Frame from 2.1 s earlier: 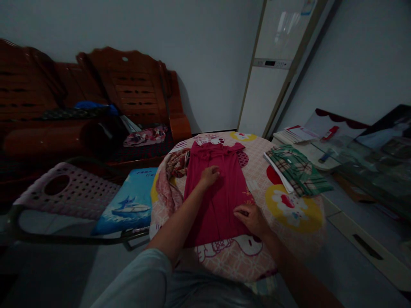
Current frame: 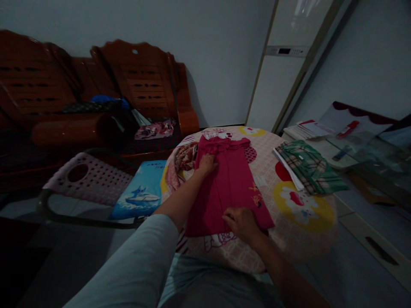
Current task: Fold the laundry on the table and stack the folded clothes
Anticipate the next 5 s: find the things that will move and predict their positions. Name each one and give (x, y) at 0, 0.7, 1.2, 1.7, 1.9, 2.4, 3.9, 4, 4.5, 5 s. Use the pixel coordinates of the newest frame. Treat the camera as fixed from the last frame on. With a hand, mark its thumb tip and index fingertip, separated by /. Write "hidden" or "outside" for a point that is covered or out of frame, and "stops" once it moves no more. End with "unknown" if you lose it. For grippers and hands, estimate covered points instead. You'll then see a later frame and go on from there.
left hand: (215, 165)/(215, 159) (210, 152)/(211, 152) (209, 163)/(209, 156) (221, 216)/(226, 216) (231, 218)/(238, 210) (236, 215)/(241, 215) (236, 218)/(242, 220) (236, 218)/(242, 218) (211, 235)/(222, 219) (207, 222)/(219, 219)
right hand: (224, 216)/(224, 220) (222, 219)/(224, 223) (242, 205)/(242, 209) (262, 201)/(264, 204) (261, 201)/(263, 206) (262, 200)/(264, 206) (235, 173)/(237, 165) (237, 175)/(237, 166) (255, 226)/(244, 215) (262, 221)/(249, 214)

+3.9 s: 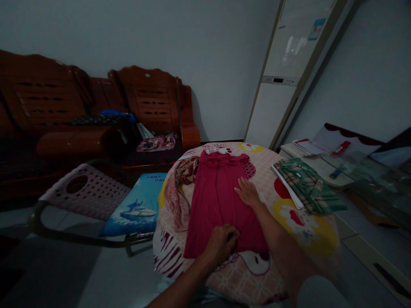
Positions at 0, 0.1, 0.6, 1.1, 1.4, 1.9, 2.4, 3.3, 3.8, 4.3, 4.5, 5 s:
magenta shirt: (222, 203) (222, 201) (223, 200) (224, 199) (224, 186) (223, 178) (232, 186) (236, 203) (236, 207) stops
left hand: (235, 238)/(242, 240) (236, 238)/(242, 237) (209, 257)/(221, 238) (205, 242)/(217, 239) (200, 206)/(213, 208) (203, 206)/(214, 196) (217, 211)/(223, 213) (218, 176)/(220, 177) stops
right hand: (235, 189)/(236, 180) (237, 190)/(236, 182) (255, 247)/(243, 234) (263, 241)/(250, 234) (260, 203)/(250, 202) (247, 203)/(238, 195) (266, 207)/(259, 207) (248, 177)/(243, 177) (254, 167)/(253, 168) (265, 175)/(266, 177) (240, 173)/(240, 179) (248, 163)/(250, 161)

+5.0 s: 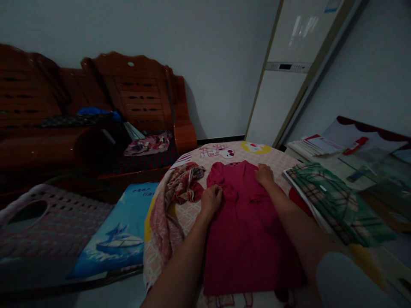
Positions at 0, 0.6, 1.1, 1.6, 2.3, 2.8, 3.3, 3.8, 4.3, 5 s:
magenta shirt: (248, 227) (248, 227) (247, 228) (243, 226) stops
left hand: (220, 191)/(222, 192) (220, 191)/(222, 192) (220, 191)/(222, 192) (219, 188)/(221, 191) (217, 167)/(212, 167) (213, 164)/(210, 163) (227, 183)/(225, 183) (229, 184)/(233, 182) (213, 174)/(216, 171) (219, 182)/(224, 179)
right hand: (256, 170)/(257, 166) (262, 168)/(260, 169) (258, 166)/(258, 168) (248, 181)/(250, 175) (242, 186)/(248, 176) (240, 187)/(245, 177) (245, 185)/(246, 179) (241, 183)/(238, 179) (239, 193)/(235, 192) (234, 200)/(231, 200)

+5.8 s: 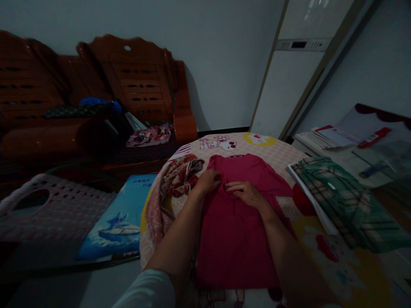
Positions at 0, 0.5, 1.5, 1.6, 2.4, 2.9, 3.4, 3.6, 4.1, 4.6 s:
left hand: (219, 181)/(223, 178) (225, 172)/(229, 172) (211, 160)/(216, 161) (212, 160)/(216, 161) (227, 170)/(231, 168) (235, 178)/(236, 169) unknown
right hand: (234, 193)/(225, 193) (231, 188)/(227, 189) (243, 181)/(241, 176) (243, 181)/(241, 176) (243, 178)/(242, 166) (243, 191)/(235, 190) (248, 204)/(249, 207) (245, 207)/(249, 211) (246, 179)/(241, 173) (246, 178)/(244, 170)

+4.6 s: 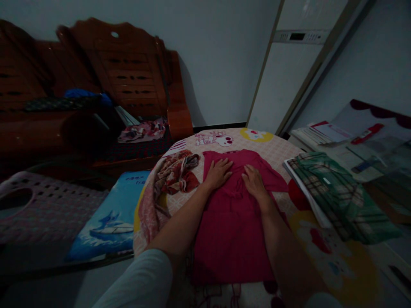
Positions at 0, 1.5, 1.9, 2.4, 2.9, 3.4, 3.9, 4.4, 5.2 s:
left hand: (231, 172)/(233, 163) (238, 181)/(240, 170) (240, 188)/(241, 171) (242, 189)/(242, 171) (241, 189)/(242, 171) (241, 188)/(239, 177) (239, 187)/(237, 175) (235, 172)/(236, 158) (231, 170)/(235, 170)
right hand: (243, 174)/(240, 166) (239, 184)/(237, 186) (268, 168)/(266, 163) (281, 177)/(280, 178) (270, 158)/(268, 159) (252, 154)/(250, 152) (243, 181)/(244, 178) (233, 185)/(229, 185) (260, 156)/(255, 155)

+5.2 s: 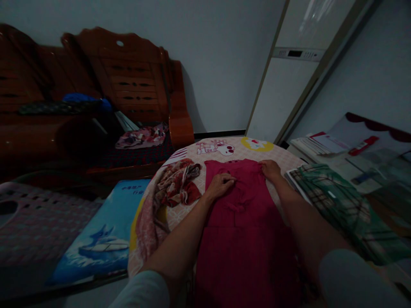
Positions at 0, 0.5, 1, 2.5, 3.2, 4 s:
left hand: (234, 181)/(238, 181) (234, 182)/(237, 182) (233, 182)/(237, 183) (231, 179)/(236, 171) (231, 181)/(229, 170) (235, 204)/(239, 203)
right hand: (263, 167)/(257, 165) (262, 168)/(257, 168) (258, 162)/(257, 163) (238, 175)/(243, 165) (237, 176)/(242, 165) (263, 216)/(255, 211)

